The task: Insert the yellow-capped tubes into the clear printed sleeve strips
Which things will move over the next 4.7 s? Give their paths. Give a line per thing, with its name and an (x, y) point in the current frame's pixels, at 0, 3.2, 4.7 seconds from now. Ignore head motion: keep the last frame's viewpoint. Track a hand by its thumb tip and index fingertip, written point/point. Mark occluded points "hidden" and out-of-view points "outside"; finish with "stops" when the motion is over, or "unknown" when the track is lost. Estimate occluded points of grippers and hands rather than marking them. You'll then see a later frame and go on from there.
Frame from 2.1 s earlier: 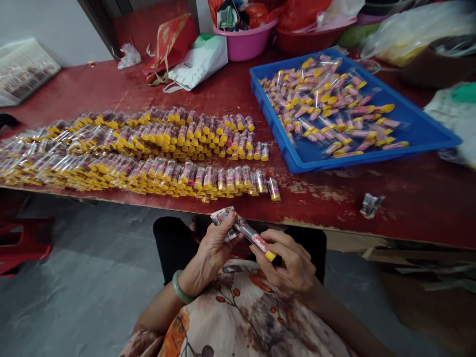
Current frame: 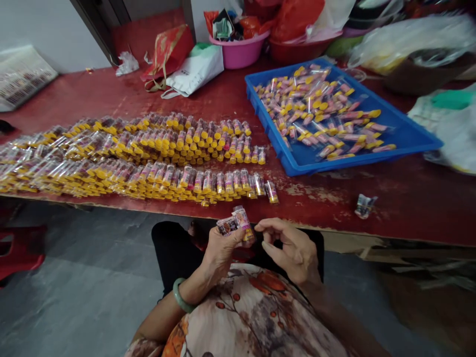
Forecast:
bunch of clear printed sleeves: (228, 226) (194, 268) (202, 222)
yellow-capped pink tube: (243, 225) (221, 284) (211, 224)
left hand: (248, 228)/(247, 229) (201, 273)/(206, 253) (214, 220)/(219, 220)
right hand: (258, 237)/(257, 226) (228, 265)/(227, 252) (234, 239)/(231, 219)

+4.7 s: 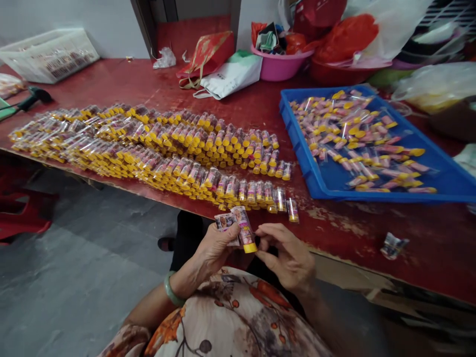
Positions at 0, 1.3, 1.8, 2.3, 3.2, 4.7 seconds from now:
bunch of clear printed sleeves: (226, 224) (237, 229) (240, 230) (251, 226) (246, 225) (243, 219)
yellow-capped pink tube: (245, 230) (256, 229) (260, 233) (297, 211) (297, 201) (297, 201)
left hand: (242, 226)/(242, 227) (257, 234)/(254, 234) (260, 235)/(259, 242) (267, 222)/(268, 233) (261, 227)/(262, 229) (258, 224)/(249, 219)
right hand: (257, 249)/(259, 229) (263, 248)/(257, 242) (268, 236)/(267, 226) (295, 206)/(297, 202) (362, 151)/(364, 156) (284, 258)/(283, 249)

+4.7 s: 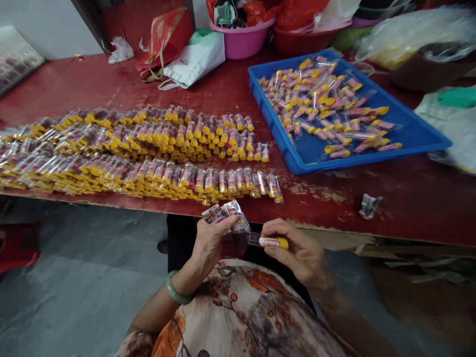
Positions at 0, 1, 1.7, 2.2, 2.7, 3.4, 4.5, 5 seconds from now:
bunch of clear printed sleeves: (223, 214) (221, 217) (222, 222) (228, 228) (228, 226) (226, 213) (232, 215) (237, 217)
yellow-capped pink tube: (269, 241) (253, 241) (243, 226) (246, 226) (245, 222) (260, 177) hidden hidden
left hand: (238, 217)/(230, 213) (234, 218)/(231, 215) (241, 227)/(239, 223) (250, 237)/(247, 229) (250, 233)/(247, 227) (243, 208)/(246, 211) (243, 213)/(246, 216) (251, 219)/(247, 219)
right hand: (267, 246)/(265, 238) (251, 248)/(245, 247) (259, 245)/(253, 230) (261, 243)/(254, 237) (257, 243)/(250, 235) (260, 172)/(260, 165) unknown

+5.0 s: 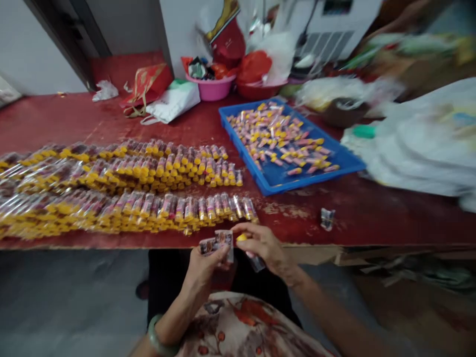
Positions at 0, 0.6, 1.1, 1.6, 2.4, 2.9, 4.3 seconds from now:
bunch of clear printed sleeves: (218, 244) (216, 250) (214, 247) (210, 250) (207, 255) (204, 254) (199, 256)
yellow-capped pink tube: (251, 252) (248, 252) (262, 265) (257, 272) (244, 273) (237, 269) (243, 280)
left hand: (230, 245)/(228, 244) (231, 250)/(228, 257) (226, 245)/(223, 245) (220, 243)/(218, 246) (218, 246)/(218, 251) (213, 245)/(215, 249) (214, 250)/(214, 251)
right hand: (238, 242)/(233, 236) (233, 243)/(231, 248) (269, 263)/(268, 257) (260, 284)/(269, 278) (248, 286)/(251, 279) (244, 283)/(243, 281) (243, 291)/(247, 297)

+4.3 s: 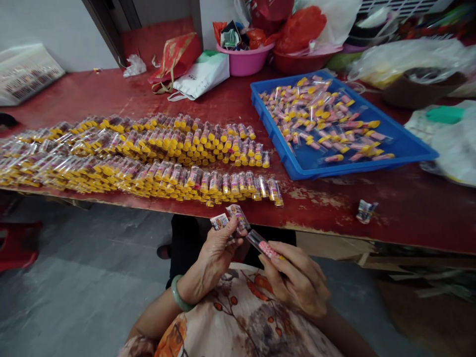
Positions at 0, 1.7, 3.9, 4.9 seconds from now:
bunch of clear printed sleeves: (223, 222) (213, 244) (211, 220) (211, 222)
yellow-capped pink tube: (266, 248) (235, 246) (226, 212) (224, 213)
left hand: (238, 217)/(237, 221) (241, 249)/(238, 240) (228, 226)/(231, 232) (229, 228)/(230, 233)

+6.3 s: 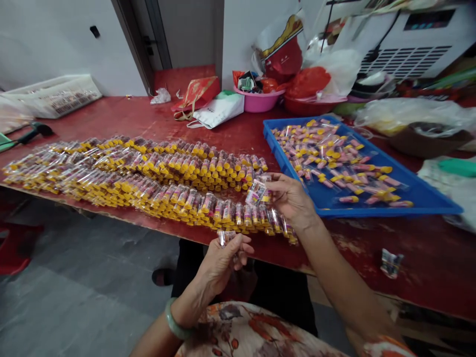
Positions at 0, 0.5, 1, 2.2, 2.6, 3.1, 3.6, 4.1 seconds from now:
bunch of clear printed sleeves: (228, 239) (242, 232) (237, 236) (248, 235) (262, 255) (255, 245) (261, 243) (268, 241)
yellow-capped pink tube: (258, 192) (255, 220) (262, 166) hidden hidden hidden hidden hidden
yellow-capped pink tube: hidden hidden hidden (300, 267) (293, 297) (302, 275) (311, 275) (305, 270)
left hand: (241, 233)/(247, 240) (252, 233)/(254, 233) (248, 235)/(250, 232) (274, 248)/(258, 240) (280, 259)/(271, 255) (271, 247)/(262, 241) (273, 238)/(265, 239) (284, 241)/(277, 243)
right hand: (265, 186)/(265, 177) (255, 217)/(252, 204) (261, 156)/(263, 157) (288, 236)/(285, 238) (282, 271)/(282, 275) (307, 273)/(301, 270) (318, 280)/(315, 272) (298, 280)/(319, 273)

